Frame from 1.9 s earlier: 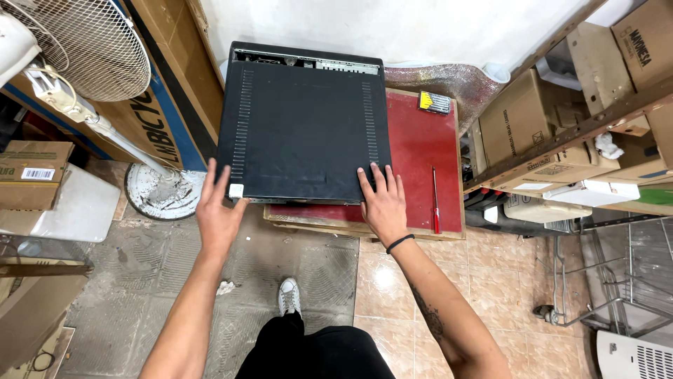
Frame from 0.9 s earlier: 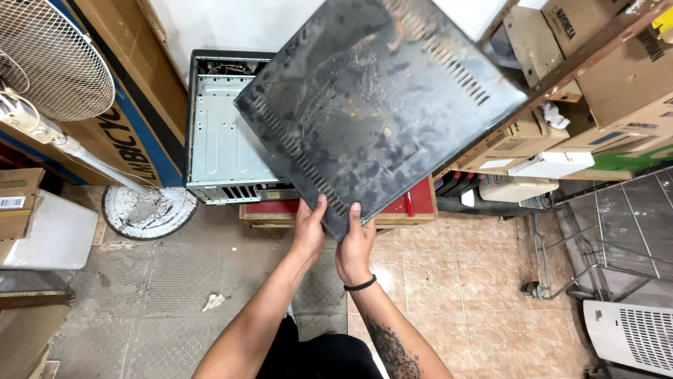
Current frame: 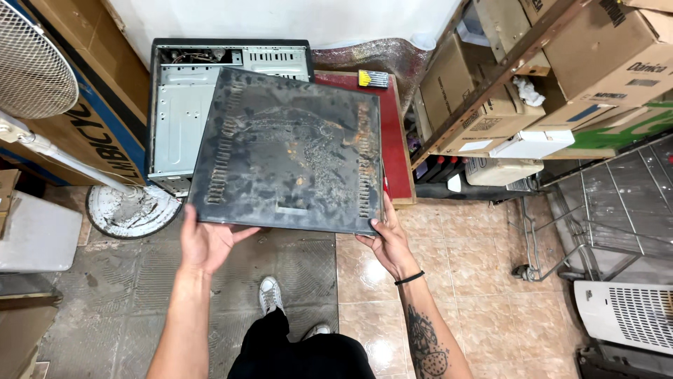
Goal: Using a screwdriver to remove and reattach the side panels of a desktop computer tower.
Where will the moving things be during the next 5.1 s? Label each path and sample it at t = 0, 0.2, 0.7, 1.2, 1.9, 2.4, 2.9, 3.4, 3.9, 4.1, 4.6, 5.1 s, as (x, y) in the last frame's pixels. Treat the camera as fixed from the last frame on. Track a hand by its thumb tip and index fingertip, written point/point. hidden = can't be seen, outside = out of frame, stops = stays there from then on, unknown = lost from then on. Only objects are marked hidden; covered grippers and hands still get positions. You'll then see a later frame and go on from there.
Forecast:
black metal side panel with rusty inner face: (292, 151) (310, 151) (352, 139) (388, 105) (412, 135) (402, 160) (396, 148) (382, 144) stops
black desktop computer tower: (205, 111) (205, 111) (205, 111) (205, 111) (205, 111) (205, 111) (205, 111) (205, 111) (205, 111) (205, 111) (205, 111) (237, 107)
red-handled screwdriver: hidden hidden hidden hidden (502, 190) (488, 197) (462, 189) (438, 179) (424, 172) (424, 170) (415, 165) (415, 165)
left hand: (184, 199)/(223, 185) (225, 208)/(241, 199) (271, 190)/(287, 184) (310, 169)/(325, 163) (335, 208)/(347, 203) (335, 216)/(340, 215) (337, 216)/(341, 222) (338, 239)/(337, 248) (314, 344)/(316, 351) (287, 322)/(287, 326) (126, 181)/(130, 181) (165, 156)/(157, 144)
right hand: (373, 221)/(384, 192) (388, 223)/(397, 195) (386, 217)/(390, 217) (383, 203)/(383, 207) (476, 209)/(487, 219) (452, 217)/(467, 218) (434, 212)/(446, 208) (437, 204)/(438, 205) (424, 191)/(429, 185) (425, 187)/(429, 182) (345, 164)/(344, 156) (319, 157)/(330, 140)

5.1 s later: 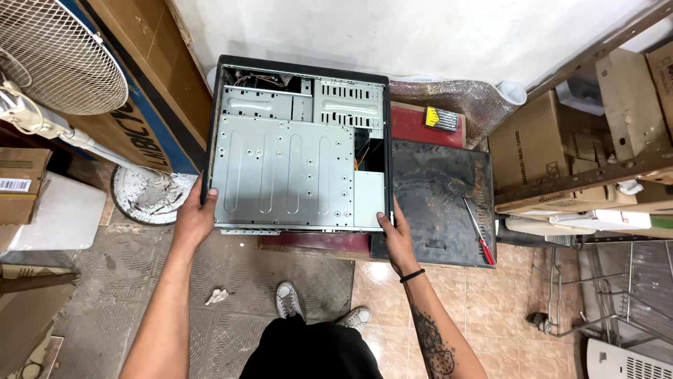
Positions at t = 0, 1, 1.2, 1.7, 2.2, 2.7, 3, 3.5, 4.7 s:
black desktop computer tower: (301, 147) (365, 119) (363, 120) (358, 121) (356, 123) (333, 139) (325, 132) (253, 123) (275, 144)
left hand: (215, 189)/(206, 170) (268, 203)/(262, 191) (268, 202)/(268, 192) (265, 192)/(264, 187) (274, 199)/(275, 196) (293, 192)/(266, 133) (279, 188)/(256, 130) (175, 198)/(175, 140) (146, 193)/(160, 189)
right hand: (379, 213)/(391, 192) (404, 188)/(414, 144) (388, 195)/(395, 149) (344, 213)/(362, 164) (282, 241)/(307, 188) (284, 260)/(287, 226) (402, 195)/(397, 192) (336, 204)/(329, 209) (375, 200)/(375, 184)

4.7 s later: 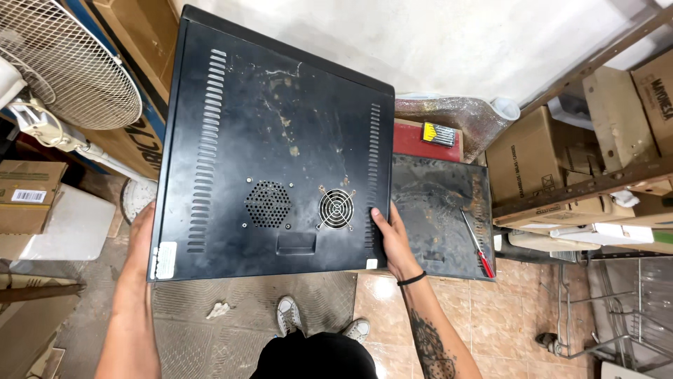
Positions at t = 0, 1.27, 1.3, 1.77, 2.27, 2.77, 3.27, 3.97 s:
black desktop computer tower: (279, 156) (329, 171) (330, 171) (325, 180) stops
red-handled screwdriver: (478, 249) (478, 249) (478, 249) (478, 249) (477, 241) (473, 239) (428, 317) (373, 325)
left hand: (156, 201)/(170, 199) (231, 200)/(232, 214) (231, 203)/(232, 216) (236, 274)/(234, 282) (250, 360)/(248, 359) outside/(264, 378) (372, 314)/(364, 288) (380, 286)/(381, 273)
right hand: (374, 210)/(374, 194) (402, 215)/(417, 201) (402, 215)/(418, 200) (411, 240)/(403, 232) (471, 263)/(478, 252) (473, 256)/(480, 255) (427, 338)/(415, 329) (368, 347)/(355, 336)

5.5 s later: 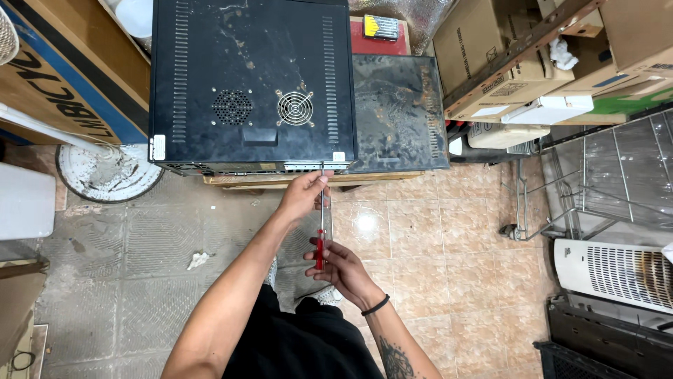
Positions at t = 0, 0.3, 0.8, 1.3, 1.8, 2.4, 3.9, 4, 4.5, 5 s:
right hand: (322, 251)/(311, 240) (315, 253)/(330, 245) (321, 255)/(328, 246) (325, 252)/(321, 246) (324, 250)/(318, 239) (323, 252)/(317, 248) (328, 244)/(319, 238) (330, 247)/(317, 244) (330, 250)/(321, 242) (323, 252)/(323, 241)

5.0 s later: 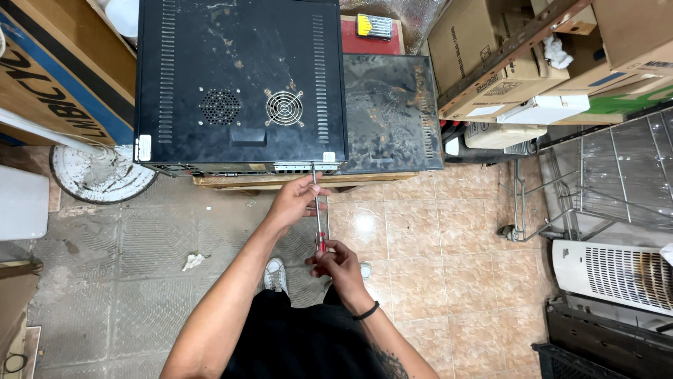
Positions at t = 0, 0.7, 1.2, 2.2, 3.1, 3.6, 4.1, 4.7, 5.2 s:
red-handled screwdriver: (319, 223) (321, 223) (320, 207) (340, 224) (331, 222) (329, 222) (331, 221) (346, 236) (352, 221)
left hand: (318, 187)/(320, 174) (317, 180)/(318, 167) (316, 164)/(317, 166) (315, 164)/(317, 165) (313, 165)/(319, 164) (315, 163)/(318, 164) (315, 169)/(322, 164) (311, 166)/(320, 167) (306, 166)/(322, 165)
right hand: (315, 253)/(315, 242) (308, 248)/(324, 238) (321, 229)/(325, 224) (346, 248)/(342, 243) (337, 243)/(328, 239) (341, 242)/(327, 230) (328, 240)/(344, 236) (351, 262)/(355, 262) (360, 243)/(367, 249)

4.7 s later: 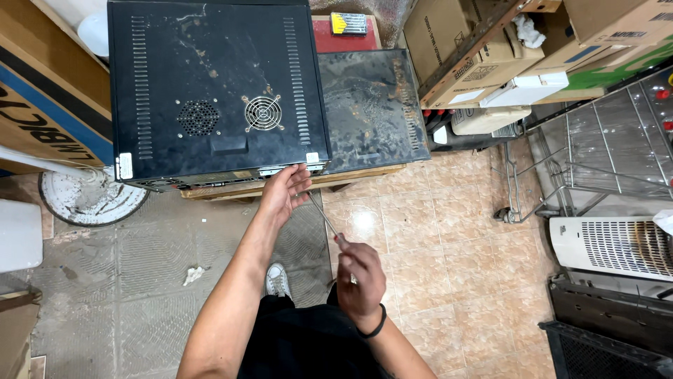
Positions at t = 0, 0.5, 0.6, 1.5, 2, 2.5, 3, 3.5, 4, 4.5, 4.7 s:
red-handled screwdriver: (334, 232) (339, 216) (333, 215) (320, 214) (305, 224) (303, 220) (334, 229) (359, 206) (365, 219) (395, 206) (409, 182)
left hand: (296, 167)/(305, 166) (291, 167)/(307, 165) (289, 166)/(307, 165) (293, 170)/(310, 166) (301, 169)/(308, 165) (298, 166)/(309, 165) (298, 169)/(311, 171) (337, 191)/(351, 196) (340, 202)/(345, 219) (360, 187)/(358, 188) (373, 158)/(369, 166)
right hand: (342, 256)/(345, 256) (349, 237)/(356, 242) (338, 236)/(343, 244) (319, 240)/(320, 251) (306, 253)/(311, 247) (298, 249)/(297, 249) (342, 245)/(354, 240) (339, 204)/(339, 187) (337, 210)/(337, 204) (364, 194)/(363, 191) (372, 171)/(381, 170)

